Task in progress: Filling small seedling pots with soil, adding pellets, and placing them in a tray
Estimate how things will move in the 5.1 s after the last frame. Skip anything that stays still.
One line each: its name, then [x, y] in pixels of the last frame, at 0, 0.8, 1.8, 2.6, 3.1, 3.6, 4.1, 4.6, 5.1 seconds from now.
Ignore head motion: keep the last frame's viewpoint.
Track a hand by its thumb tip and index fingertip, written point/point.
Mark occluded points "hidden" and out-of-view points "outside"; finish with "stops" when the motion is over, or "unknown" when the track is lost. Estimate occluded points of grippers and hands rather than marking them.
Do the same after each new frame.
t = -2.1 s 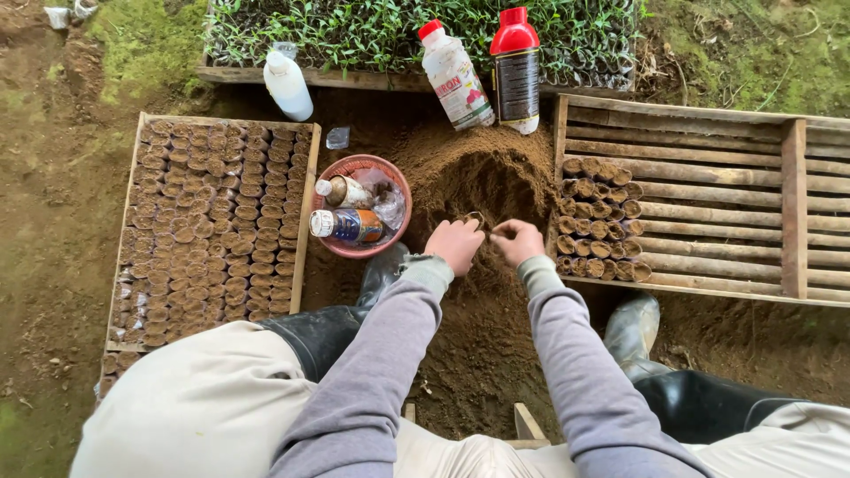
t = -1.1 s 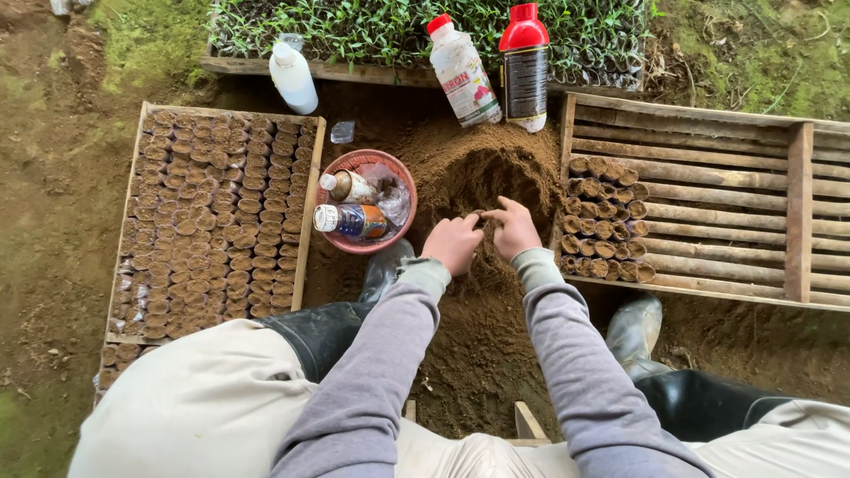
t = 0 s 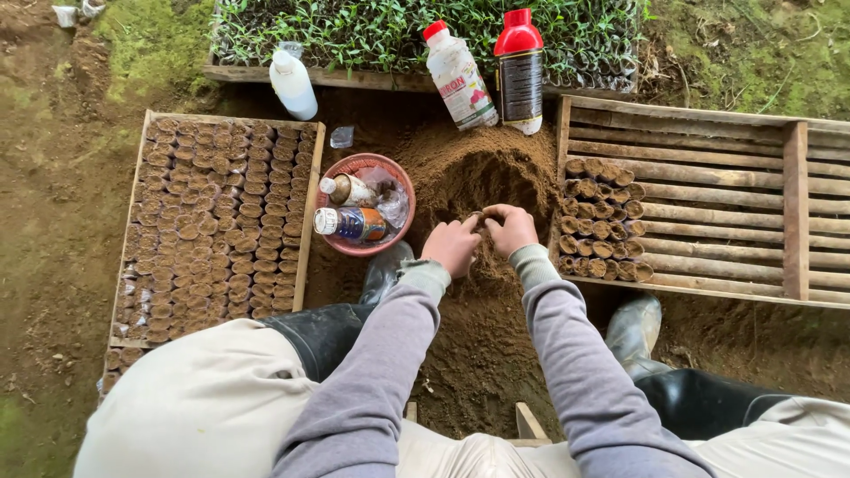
small soil-filled plastic seedling pot: [478, 223] [480, 226] [487, 228] [496, 215] stops
left hand: [470, 259]/[472, 243] [472, 271]/[470, 248] [478, 203]/[486, 217] [482, 193]/[512, 202] [482, 191]/[505, 208] [476, 181]/[520, 206] [476, 175]/[518, 213] [480, 170]/[514, 212] [484, 165]/[527, 209]
right hand: [489, 221]/[483, 211] [499, 232]/[489, 210] [487, 228]/[490, 217] [492, 223]/[495, 214] [494, 222]/[497, 214] [489, 232]/[494, 203] [491, 234]/[494, 197] [485, 243]/[495, 191] [473, 246]/[486, 192]

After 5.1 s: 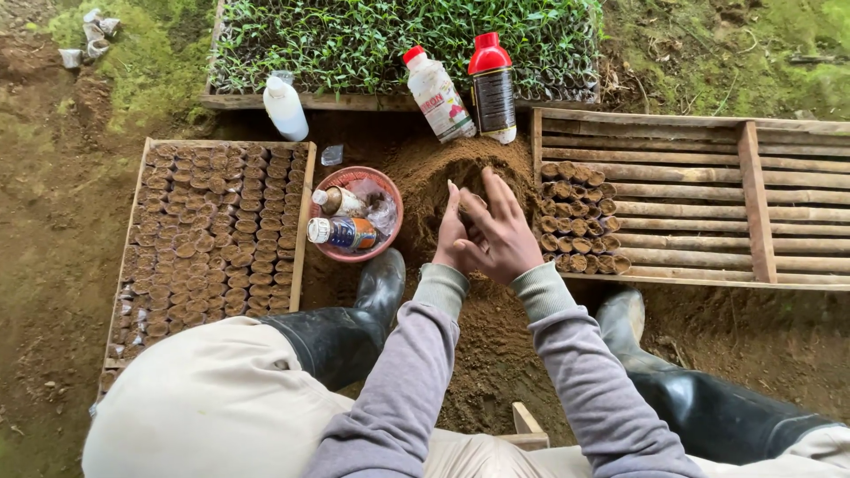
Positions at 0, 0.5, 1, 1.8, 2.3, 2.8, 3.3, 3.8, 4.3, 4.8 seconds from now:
small soil-filled plastic seedling pot: [467, 214] [471, 208] [480, 209] [549, 203] [645, 230] [627, 256] [634, 261] [623, 262] [638, 267] [638, 267]
left hand: [452, 162]/[494, 199] [453, 175]/[484, 210] [458, 186]/[492, 202] [499, 191]/[527, 205] [543, 211]/[533, 227] [560, 228]/[538, 238] [557, 228]/[533, 239] [556, 226]/[530, 238] [570, 217]/[547, 203] [499, 232]/[479, 199]
right hand: [451, 242]/[459, 191] [463, 234]/[475, 182] [477, 214]/[496, 180] [530, 215]/[539, 195] [627, 238]/[641, 227] [619, 263]/[628, 254] [624, 253]/[623, 257] [615, 244]/[615, 257] [556, 231]/[565, 220] [497, 268]/[504, 252]

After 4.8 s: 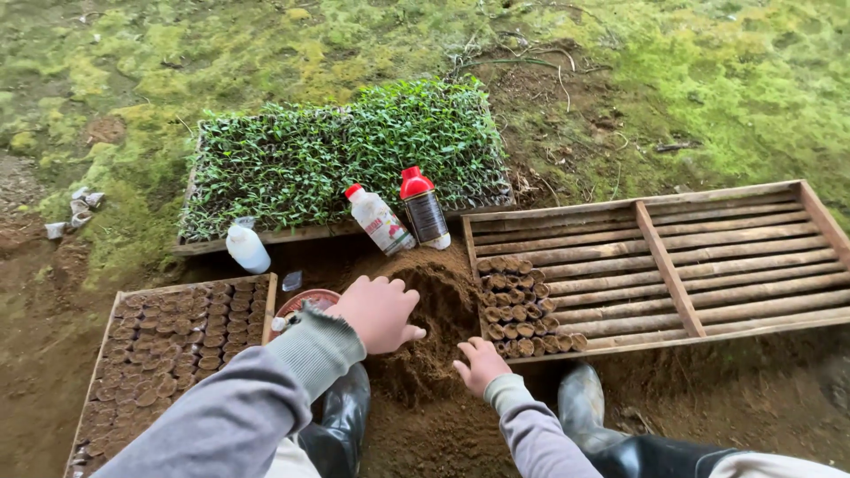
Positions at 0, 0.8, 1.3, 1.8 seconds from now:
left hand: [426, 333]/[408, 306] [413, 319]/[391, 296] [393, 310]/[370, 291] [357, 305]/[349, 280]
right hand: [455, 362]/[460, 345] [434, 384]/[441, 358] [422, 397]/[424, 384] [433, 343]/[433, 330]

